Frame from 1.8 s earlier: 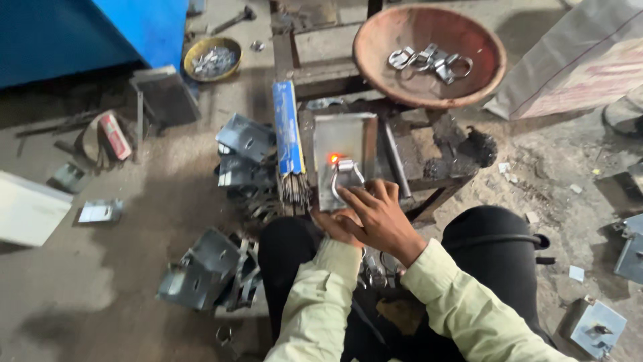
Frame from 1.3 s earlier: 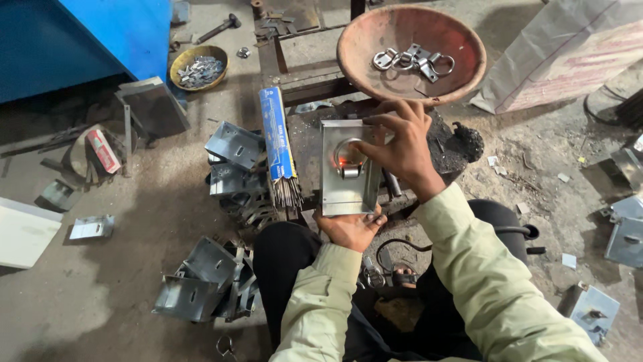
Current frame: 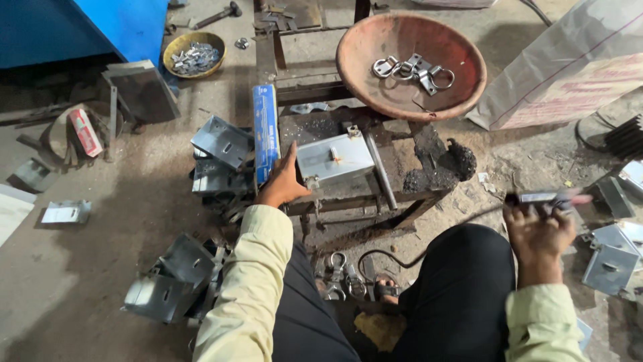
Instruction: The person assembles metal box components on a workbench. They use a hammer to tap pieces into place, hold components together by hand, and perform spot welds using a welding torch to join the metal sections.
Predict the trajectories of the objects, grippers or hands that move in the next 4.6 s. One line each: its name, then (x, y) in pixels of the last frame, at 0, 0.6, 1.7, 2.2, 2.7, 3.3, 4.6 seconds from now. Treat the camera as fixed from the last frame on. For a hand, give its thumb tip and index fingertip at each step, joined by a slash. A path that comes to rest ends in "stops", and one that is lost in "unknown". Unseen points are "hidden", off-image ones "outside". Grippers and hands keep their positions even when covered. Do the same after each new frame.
red and black welding electrode holder: (545, 198) (374, 182) (362, 180) (360, 182) (367, 181) (319, 202) (315, 194)
left hand: (310, 195)/(290, 143) (345, 267)/(347, 252) (361, 305)/(361, 293) (361, 305)/(357, 298) (360, 296)/(356, 288) (383, 295)/(385, 278) (390, 276)/(397, 267)
right hand: (554, 211)/(537, 201) (359, 207)/(380, 188) (346, 212)/(369, 183) (348, 213)/(369, 181) (354, 204)/(376, 175) (350, 237)/(334, 211) (339, 230)/(326, 201)

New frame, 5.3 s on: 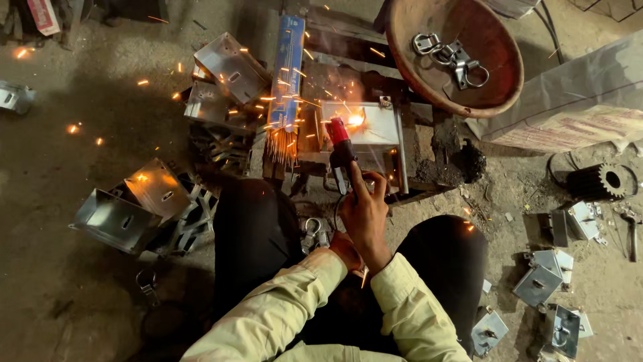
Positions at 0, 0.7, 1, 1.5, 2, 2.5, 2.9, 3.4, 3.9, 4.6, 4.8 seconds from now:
metal box with ring handle: (360, 125) (360, 125) (360, 125) (367, 120) (437, 128) hidden hidden hidden (533, 278) stops
slotted metal box: (116, 221) (116, 221) (116, 221) (116, 221) (116, 221) (116, 221) (104, 222) (250, 90) (374, 123) (354, 161) (360, 183)
red and black welding electrode holder: (344, 153) (380, 151) (568, 218) (486, 269) hidden hidden hidden hidden hidden hidden hidden
left hand: (365, 254)/(369, 247) (352, 263)/(356, 253) (340, 174)/(339, 158) (341, 141)/(313, 98) (381, 149)/(367, 121) (237, 181)/(225, 169) (109, 219)/(109, 214) (198, 113)/(197, 103) (331, 127)/(340, 119) (363, 207)/(361, 209) (351, 237)/(350, 234)
right hand: (354, 196)/(355, 161) (382, 187)/(391, 178) (575, 237)/(549, 215) (490, 275)/(490, 279) (400, 277)/(400, 269) (383, 283)/(377, 262) (380, 285)/(375, 263) (378, 282)/(378, 264) (396, 273)/(392, 260) (431, 74)/(442, 43) (431, 83)/(436, 71)

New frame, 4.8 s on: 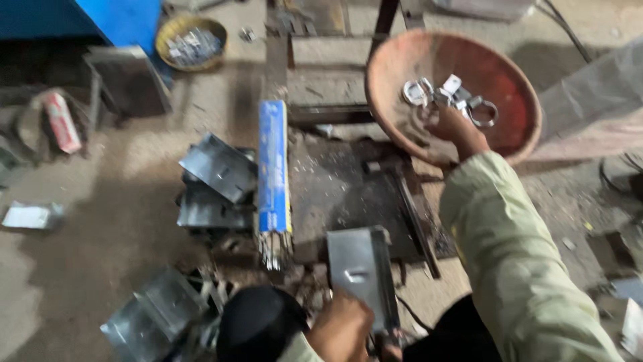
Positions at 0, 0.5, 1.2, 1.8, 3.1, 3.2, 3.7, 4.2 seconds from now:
steel-handled hammer: (410, 216) (410, 216) (410, 216) (410, 216) (410, 216) (402, 206) (418, 237) (463, 344)
chrome ring handle with tab: (443, 97) (436, 102) (415, 312) (367, 304) (362, 298) (361, 295) (360, 290) (359, 282)
left hand: (358, 342)/(357, 338) (373, 342)/(384, 322) (398, 328)/(382, 279) (365, 299)/(356, 292) (381, 339)/(370, 301) (375, 331)/(369, 301) (375, 319)/(370, 296) (372, 310)/(372, 284)
right hand: (426, 129)/(430, 115) (415, 137)/(428, 108) (417, 292)/(413, 279) (362, 301)/(363, 311) (418, 248)/(434, 235) (408, 246)/(429, 227) (427, 292)/(422, 283) outside/(442, 361)

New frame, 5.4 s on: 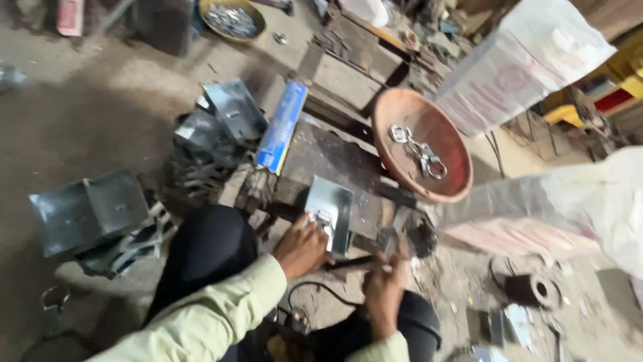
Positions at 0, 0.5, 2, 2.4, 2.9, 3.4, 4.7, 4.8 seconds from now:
slotted metal box: (329, 214) (327, 172) (322, 163) (324, 161) (340, 171) (334, 169) stops
steel-handled hammer: (394, 226) (401, 234) (362, 206) (383, 189) (395, 194) stops
left hand: (330, 239)/(326, 229) (341, 136)/(321, 152) (336, 127)/(323, 139) (336, 129)/(321, 142) (313, 194)/(307, 198) (339, 164)/(340, 160) (333, 160)/(333, 154) (332, 160)/(332, 155)
right hand: (379, 251)/(396, 227) (379, 255)/(397, 237) (352, 243)/(359, 222) (370, 212)/(380, 193) (479, 284)/(476, 281) (467, 355)/(433, 360) (348, 226)/(374, 213) (341, 223)/(372, 210)

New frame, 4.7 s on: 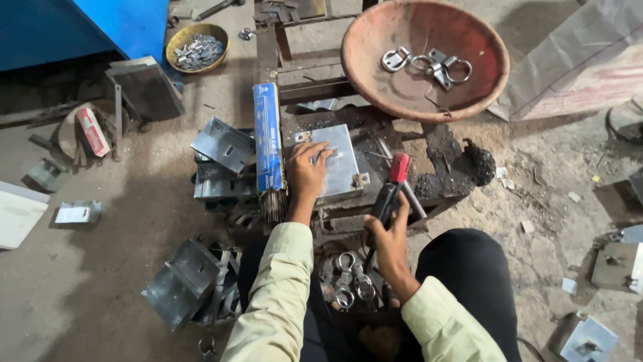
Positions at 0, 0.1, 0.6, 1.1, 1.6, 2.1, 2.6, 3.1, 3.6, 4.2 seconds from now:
red and black welding electrode holder: (391, 189) (384, 186) (362, 185) (360, 182) (358, 181) (360, 180) (358, 181) (356, 181) (505, 183) (513, 290)
left hand: (330, 149)/(327, 143) (330, 150)/(327, 145) (328, 147)/(328, 145) (327, 147)/(328, 145) (328, 148)/(329, 146) (326, 150)/(329, 144) (325, 147)/(329, 145) (325, 147)/(328, 144) (328, 147)/(327, 143) (365, 197)/(306, 189)
right hand: (368, 218)/(396, 190) (361, 217)/(393, 187) (338, 214)/(374, 183) (336, 213)/(373, 182) (338, 211)/(371, 180) (342, 208)/(372, 179) (339, 210)/(367, 179) (334, 211)/(351, 182) (534, 207)/(495, 197) (513, 293)/(506, 301)

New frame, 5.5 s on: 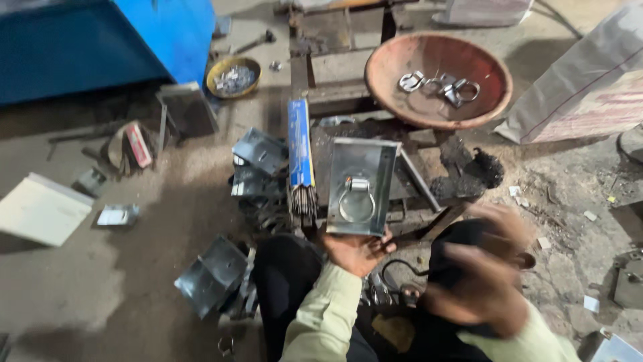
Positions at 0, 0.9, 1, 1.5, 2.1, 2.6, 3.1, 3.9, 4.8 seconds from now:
slotted metal box: (360, 187) (362, 163) (358, 162) stops
red and black welding electrode holder: hidden (556, 226) (545, 186) (395, 181) (386, 181) (385, 181) (388, 181) (430, 186) (352, 196)
left hand: (326, 219)/(378, 218) (338, 207)/(321, 176) (340, 206)/(320, 176) (330, 207)/(322, 194) (396, 325)/(400, 308) (397, 317)/(401, 304) (396, 312)/(402, 302) (412, 315)/(405, 308) (408, 310)/(411, 300)
right hand: (430, 287)/(452, 249) (581, 231)/(563, 214) (570, 193)/(551, 172) (377, 197)/(405, 176) (365, 198)/(390, 173) (369, 198)/(394, 176) (372, 195)/(392, 173) (446, 183)/(423, 195) (361, 226)/(350, 193)

